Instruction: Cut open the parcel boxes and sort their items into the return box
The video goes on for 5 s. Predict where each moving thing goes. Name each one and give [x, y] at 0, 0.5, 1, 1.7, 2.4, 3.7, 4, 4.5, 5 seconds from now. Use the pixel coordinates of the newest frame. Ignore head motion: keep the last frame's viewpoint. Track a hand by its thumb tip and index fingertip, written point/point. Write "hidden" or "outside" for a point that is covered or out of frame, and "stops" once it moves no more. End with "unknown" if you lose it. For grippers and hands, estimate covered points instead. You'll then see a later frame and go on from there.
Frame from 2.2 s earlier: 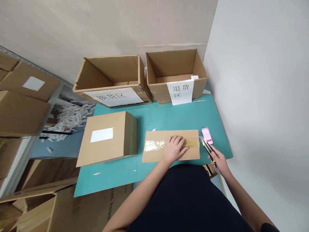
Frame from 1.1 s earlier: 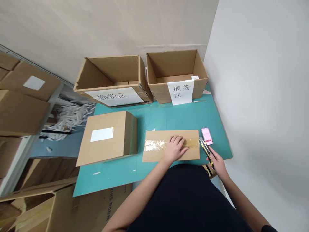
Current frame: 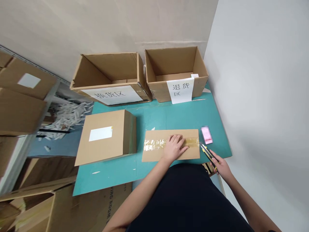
small taped cardboard parcel box: [171, 145] [171, 145] [171, 145] [172, 143] [173, 140] [161, 135] [160, 137] stops
yellow and black utility knife: [209, 156] [209, 160] [214, 158] [199, 130] [192, 126] hidden [191, 137] [197, 141] [196, 141]
left hand: [187, 146]/[186, 140] [187, 146]/[186, 140] [185, 146]/[185, 144] [177, 156]/[175, 143] [168, 151]/[162, 143] [161, 136]/[168, 129] [166, 137]/[173, 131] [172, 138]/[174, 137] [172, 135]/[174, 132]
right hand: [210, 158]/[209, 150] [210, 161]/[207, 154] [217, 159]/[215, 151] [199, 136]/[199, 133] [193, 133]/[192, 130] unknown

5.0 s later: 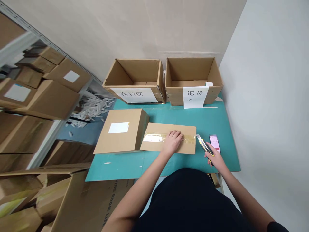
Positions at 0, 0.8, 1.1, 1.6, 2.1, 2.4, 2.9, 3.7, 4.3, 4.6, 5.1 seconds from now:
yellow and black utility knife: [205, 148] [204, 151] [204, 151] [204, 157] [206, 159] [209, 157] [206, 150] [207, 151] [208, 150] [208, 150] [207, 146]
left hand: [182, 138]/[184, 135] [182, 139]/[184, 135] [182, 139]/[183, 135] [182, 139]/[184, 135] [182, 139]/[183, 135] [182, 139]/[184, 135] [182, 140]/[182, 140] [182, 139]/[178, 143] [183, 143]/[182, 140] stops
right hand: [205, 152]/[205, 143] [203, 155]/[204, 146] [203, 157]/[204, 147] [202, 160]/[203, 150] [205, 164]/[204, 153] [210, 162]/[209, 152] [206, 154]/[207, 145] [206, 155]/[208, 147] [208, 156]/[210, 147] [209, 156]/[210, 147] [211, 152]/[205, 144]

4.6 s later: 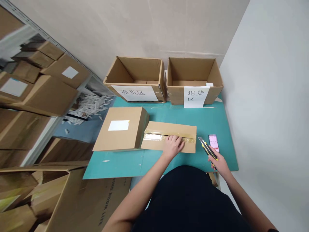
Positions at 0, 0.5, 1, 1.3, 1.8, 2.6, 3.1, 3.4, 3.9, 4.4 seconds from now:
yellow and black utility knife: [208, 150] [206, 146] [204, 143] [208, 143] [206, 142] [207, 142] [207, 144] [207, 144] [206, 142] [208, 147]
right hand: [208, 155]/[209, 146] [211, 151]/[204, 143] [217, 147]/[202, 142] [221, 147]/[206, 143] [218, 147]/[205, 143] [221, 147]/[205, 141] [219, 148]/[207, 144] [219, 148]/[206, 144] [220, 146]/[205, 141] [213, 151]/[207, 143]

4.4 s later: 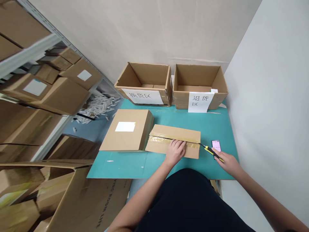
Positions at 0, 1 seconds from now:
yellow and black utility knife: [212, 152] [209, 144]
left hand: [183, 147]/[187, 143] [154, 142]/[151, 138]
right hand: [216, 157]/[210, 149] [206, 148]/[208, 146]

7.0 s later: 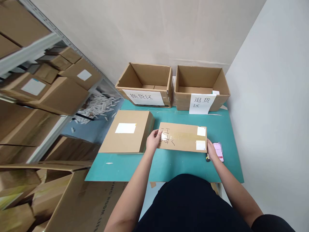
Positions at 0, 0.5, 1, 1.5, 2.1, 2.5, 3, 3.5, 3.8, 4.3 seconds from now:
yellow and black utility knife: [208, 155] [208, 150] [207, 149] [213, 140] [170, 136] [168, 136] [167, 136] [168, 136] [169, 136] [173, 136]
left hand: [161, 131]/[160, 131] [167, 136]/[169, 133] [180, 145]/[182, 141] [182, 152]/[181, 144] stops
right hand: [206, 140]/[204, 138] [206, 158]/[208, 151] [204, 152]/[206, 152] [212, 147]/[213, 140] [177, 139]/[170, 134] [175, 137]/[168, 134] [175, 139]/[168, 134] [177, 139]/[169, 134] [178, 139]/[170, 134] [182, 139]/[174, 135]

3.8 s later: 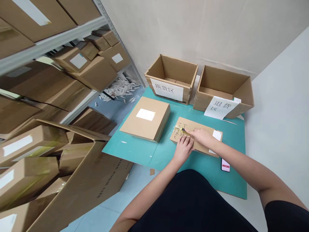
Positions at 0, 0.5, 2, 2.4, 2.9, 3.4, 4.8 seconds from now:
yellow and black utility knife: [186, 131] [189, 133] [221, 145] [227, 148] [232, 149] [232, 150] [228, 153]
left hand: [193, 149]/[194, 140] [193, 150]/[194, 141] [192, 148]/[193, 141] [191, 148]/[192, 141] [191, 148]/[192, 141] [190, 148]/[192, 141] [192, 141]/[193, 135]
right hand: [193, 136]/[185, 130] [196, 138]/[189, 132] [233, 150]/[218, 143] [240, 153]/[225, 146] [246, 156]/[231, 149] [246, 158]/[231, 150] [227, 157]/[228, 151]

